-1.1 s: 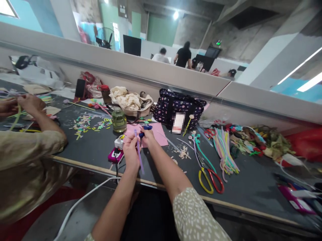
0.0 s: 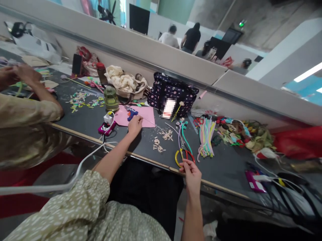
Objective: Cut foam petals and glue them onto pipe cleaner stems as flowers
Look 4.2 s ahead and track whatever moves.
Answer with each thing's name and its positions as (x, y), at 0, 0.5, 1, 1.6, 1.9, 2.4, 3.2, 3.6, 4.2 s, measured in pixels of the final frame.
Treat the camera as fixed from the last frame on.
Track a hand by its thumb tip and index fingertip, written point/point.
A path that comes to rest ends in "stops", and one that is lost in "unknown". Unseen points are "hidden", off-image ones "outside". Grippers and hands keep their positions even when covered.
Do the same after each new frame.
red and yellow scissors: (183, 153) (181, 152) (181, 152) (182, 153) (184, 155) (189, 157) (186, 158) stops
left hand: (142, 120)/(143, 119) (154, 137)/(155, 138) (158, 138)/(158, 140) (160, 136)/(162, 135) (167, 137)/(167, 138) (162, 135)/(163, 136) (163, 143)/(163, 144) (167, 149)/(166, 149) (162, 149)/(161, 148)
right hand: (185, 162)/(183, 160) (184, 153)/(185, 150) (182, 152)/(187, 148) (182, 153)/(189, 149) (183, 155)/(188, 153) (193, 158)/(185, 154) (187, 158)/(182, 154) (185, 158)/(181, 155) (185, 157)/(181, 157)

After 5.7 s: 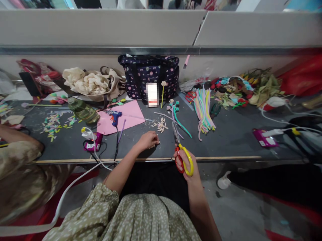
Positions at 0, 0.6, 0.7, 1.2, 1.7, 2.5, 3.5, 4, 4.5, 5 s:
left hand: (158, 142)/(157, 143) (151, 135)/(150, 136) (148, 141)/(148, 141) (154, 147)/(152, 148) (159, 126)/(160, 126) (148, 135)/(148, 136) (147, 138)/(147, 138) (153, 128)/(153, 129) (150, 134)/(150, 133) (149, 135)/(148, 136)

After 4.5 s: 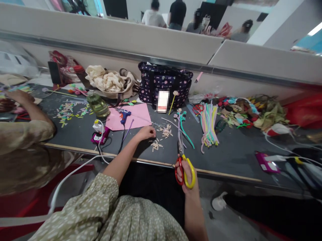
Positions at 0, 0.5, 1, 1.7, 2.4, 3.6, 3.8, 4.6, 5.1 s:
red and yellow scissors: (182, 160) (179, 159) (165, 157) (175, 160) (180, 161) (179, 161) (179, 160) (174, 160) (168, 154)
left hand: (156, 136)/(155, 136) (155, 138)/(153, 139) (157, 133)/(157, 130) (166, 131)/(166, 132) (167, 127)/(166, 128) (164, 131)/(163, 132) (163, 130)/(162, 131) (155, 139)/(156, 139) (158, 130)/(158, 127)
right hand: (183, 162)/(179, 157) (179, 160)/(175, 154) (164, 161)/(168, 151) (173, 164)/(178, 154) (178, 165)/(183, 155) (176, 164)/(180, 156) (177, 163)/(181, 155) (172, 163)/(176, 154) (167, 158)/(171, 149)

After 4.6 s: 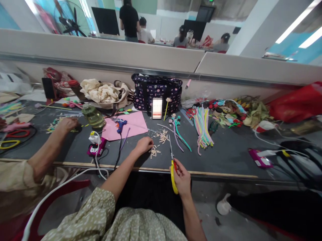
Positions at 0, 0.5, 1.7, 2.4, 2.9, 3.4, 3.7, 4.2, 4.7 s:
red and yellow scissors: (173, 165) (167, 160) (159, 159) (160, 159) (161, 155) (158, 157) (157, 157) (160, 157) (156, 157)
small beige foam petal: hidden (155, 134) (152, 138) (152, 137) (149, 137) stops
left hand: (152, 146)/(153, 146) (155, 136)/(154, 134) (153, 139)/(153, 137) (154, 139)/(153, 137) (150, 137)/(148, 136) stops
right hand: (172, 168)/(174, 160) (166, 164)/(169, 154) (159, 165)/(163, 153) (160, 164)/(163, 153) (160, 158)/(163, 150) (156, 162)/(160, 152) (156, 162)/(160, 152) (158, 160)/(162, 152) (155, 161)/(159, 151)

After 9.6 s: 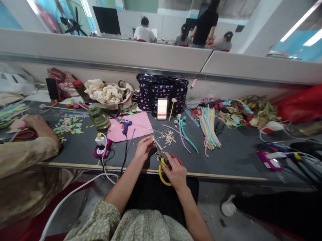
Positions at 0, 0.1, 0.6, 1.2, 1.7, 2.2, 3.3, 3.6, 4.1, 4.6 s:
red and yellow scissors: (164, 159) (164, 159) (165, 157) (164, 159) (164, 159) (164, 159) (164, 160) (164, 160) (165, 160) (179, 160)
right hand: (163, 164)/(167, 153) (163, 164)/(167, 153) (164, 161)/(166, 152) (162, 163)/(166, 153) (162, 163)/(167, 152) (162, 163)/(167, 153) (163, 164)/(167, 153) (163, 164)/(167, 153) (164, 162)/(168, 153) (178, 162)/(183, 154)

